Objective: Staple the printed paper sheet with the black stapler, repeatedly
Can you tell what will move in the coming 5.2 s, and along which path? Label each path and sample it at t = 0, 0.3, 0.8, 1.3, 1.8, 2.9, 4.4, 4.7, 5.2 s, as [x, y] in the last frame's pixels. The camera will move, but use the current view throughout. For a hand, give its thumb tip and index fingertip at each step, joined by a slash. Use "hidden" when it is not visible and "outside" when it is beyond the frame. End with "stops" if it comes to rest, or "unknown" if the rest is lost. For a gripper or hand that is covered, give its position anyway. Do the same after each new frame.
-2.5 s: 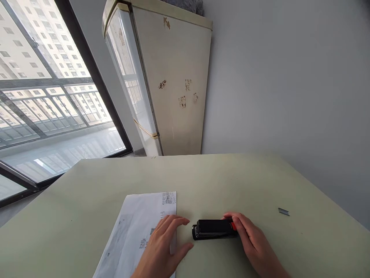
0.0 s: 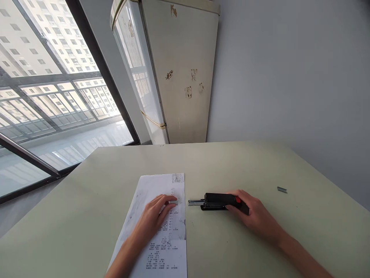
strip of metal staples: [173, 202] [173, 203] [176, 200] [196, 201] [195, 201] [179, 188] [193, 201] stops
left hand: [173, 204]/[177, 202] [173, 204]/[175, 203] [172, 202]/[178, 199] [191, 202]/[196, 203] [191, 203]/[196, 201] [177, 186]/[183, 183] [193, 202]/[196, 201] stops

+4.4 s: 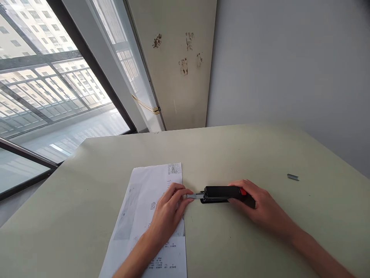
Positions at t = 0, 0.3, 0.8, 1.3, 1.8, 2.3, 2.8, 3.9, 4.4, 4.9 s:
black stapler with red button: [227, 194] [226, 194] [227, 194] [227, 205] [222, 215] [222, 211] [220, 203] [227, 202] [230, 198] [228, 198]
printed paper sheet: [151, 214] [151, 214] [151, 214] [151, 214] [151, 214] [151, 214] [150, 213] [167, 247] [176, 245] [185, 249]
left hand: [189, 197]/[193, 195] [189, 198]/[193, 195] [187, 198]/[190, 194] [200, 224]/[200, 220] [206, 234]/[197, 222] [204, 224]/[196, 217] [154, 166]/[152, 164] [168, 191]/[166, 194] [176, 193]/[172, 195] [182, 195]/[178, 197]
right hand: [231, 197]/[227, 191] [231, 196]/[227, 192] [232, 197]/[227, 192] [231, 206]/[225, 196] [225, 220]/[219, 210] [223, 216]/[218, 207] [224, 205]/[220, 199] [229, 209]/[226, 196] [231, 204]/[229, 192] [230, 204]/[227, 192]

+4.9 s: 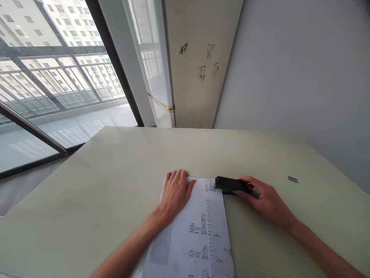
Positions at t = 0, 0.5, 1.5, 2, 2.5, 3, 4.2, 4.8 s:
black stapler with red button: [235, 186] [232, 181] [219, 186] [217, 187] [216, 187] [214, 189] [222, 185] [230, 183]
printed paper sheet: [192, 227] [198, 228] [199, 229] [199, 229] [199, 229] [199, 226] [176, 228] [197, 232]
left hand: [194, 180]/[189, 182] [196, 180]/[194, 182] [196, 182]/[196, 182] [195, 182]/[196, 184] [195, 183]/[196, 184] [195, 182]/[196, 185] [180, 171]/[172, 183] [201, 169]/[192, 182]
right hand: [237, 190]/[234, 182] [232, 184]/[232, 182] [208, 167]/[205, 169] [209, 169]/[205, 170] [209, 170]/[205, 171] [209, 173]/[206, 169] [230, 189]/[223, 181] [238, 226]/[236, 205]

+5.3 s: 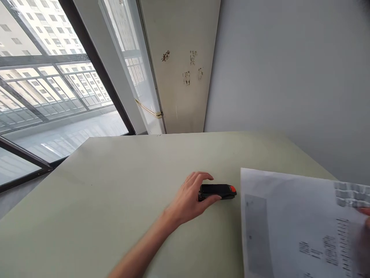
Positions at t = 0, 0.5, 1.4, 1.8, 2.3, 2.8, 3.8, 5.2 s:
black stapler with red button: [217, 192] [194, 184] [177, 180] [185, 186] [189, 190] [187, 191] [190, 202] [197, 192]
printed paper sheet: [235, 235] [269, 223] [243, 188] stops
left hand: [216, 195]/[214, 182] [191, 186]/[193, 178] [174, 183]/[171, 177] [180, 189]/[178, 184] [164, 186]/[166, 169] [142, 168]/[145, 172] [150, 168]/[166, 175] [165, 179]/[176, 175]

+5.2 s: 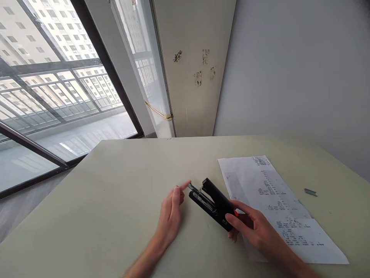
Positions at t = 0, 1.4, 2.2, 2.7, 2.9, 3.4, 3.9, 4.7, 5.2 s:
black stapler with red button: [217, 205] [174, 160] [172, 154] stops
strip of metal staples: hidden [170, 198] [247, 183] [287, 175] [302, 172] [305, 170] stops
left hand: [181, 189]/[191, 184] [166, 183]/[173, 180] [179, 187]/[195, 189] [183, 186]/[196, 192] [184, 186]/[195, 193] [188, 187]/[196, 193] [192, 189]/[198, 194] stops
right hand: [225, 213]/[219, 209] [178, 164]/[178, 157] [197, 206]/[187, 208] [289, 169]/[281, 167] [297, 172]/[292, 169] [252, 201]/[241, 194] [241, 206]/[236, 210] stops

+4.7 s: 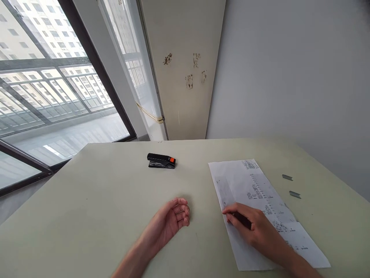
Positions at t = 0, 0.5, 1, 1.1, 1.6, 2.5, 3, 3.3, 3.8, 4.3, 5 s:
printed paper sheet: [257, 208] [257, 208] [257, 208] [257, 208] [257, 208] [257, 208] [251, 203] [219, 195] [192, 226] [176, 233] [151, 229]
strip of metal staples: [295, 195] [295, 195] [295, 195] [295, 195] hidden hidden [286, 212] [271, 224] [270, 229] [207, 224] [180, 214]
left hand: [179, 199]/[185, 204] [180, 199]/[185, 204] [182, 197]/[187, 201] [183, 197]/[187, 201] [183, 197]/[187, 201] [183, 198]/[188, 201] [184, 198]/[188, 201] [194, 211]/[197, 207] [187, 256]/[195, 243] [163, 242]/[168, 219] [133, 177]/[133, 174]
right hand: [228, 215]/[224, 219] [228, 214]/[223, 219] [229, 212]/[224, 216] [228, 212]/[224, 216] [270, 183]/[264, 181] [284, 183]/[279, 181] [279, 179]/[276, 181] [251, 190]/[247, 193] [267, 220]/[267, 211] [209, 226]/[211, 226] [221, 201]/[219, 209]

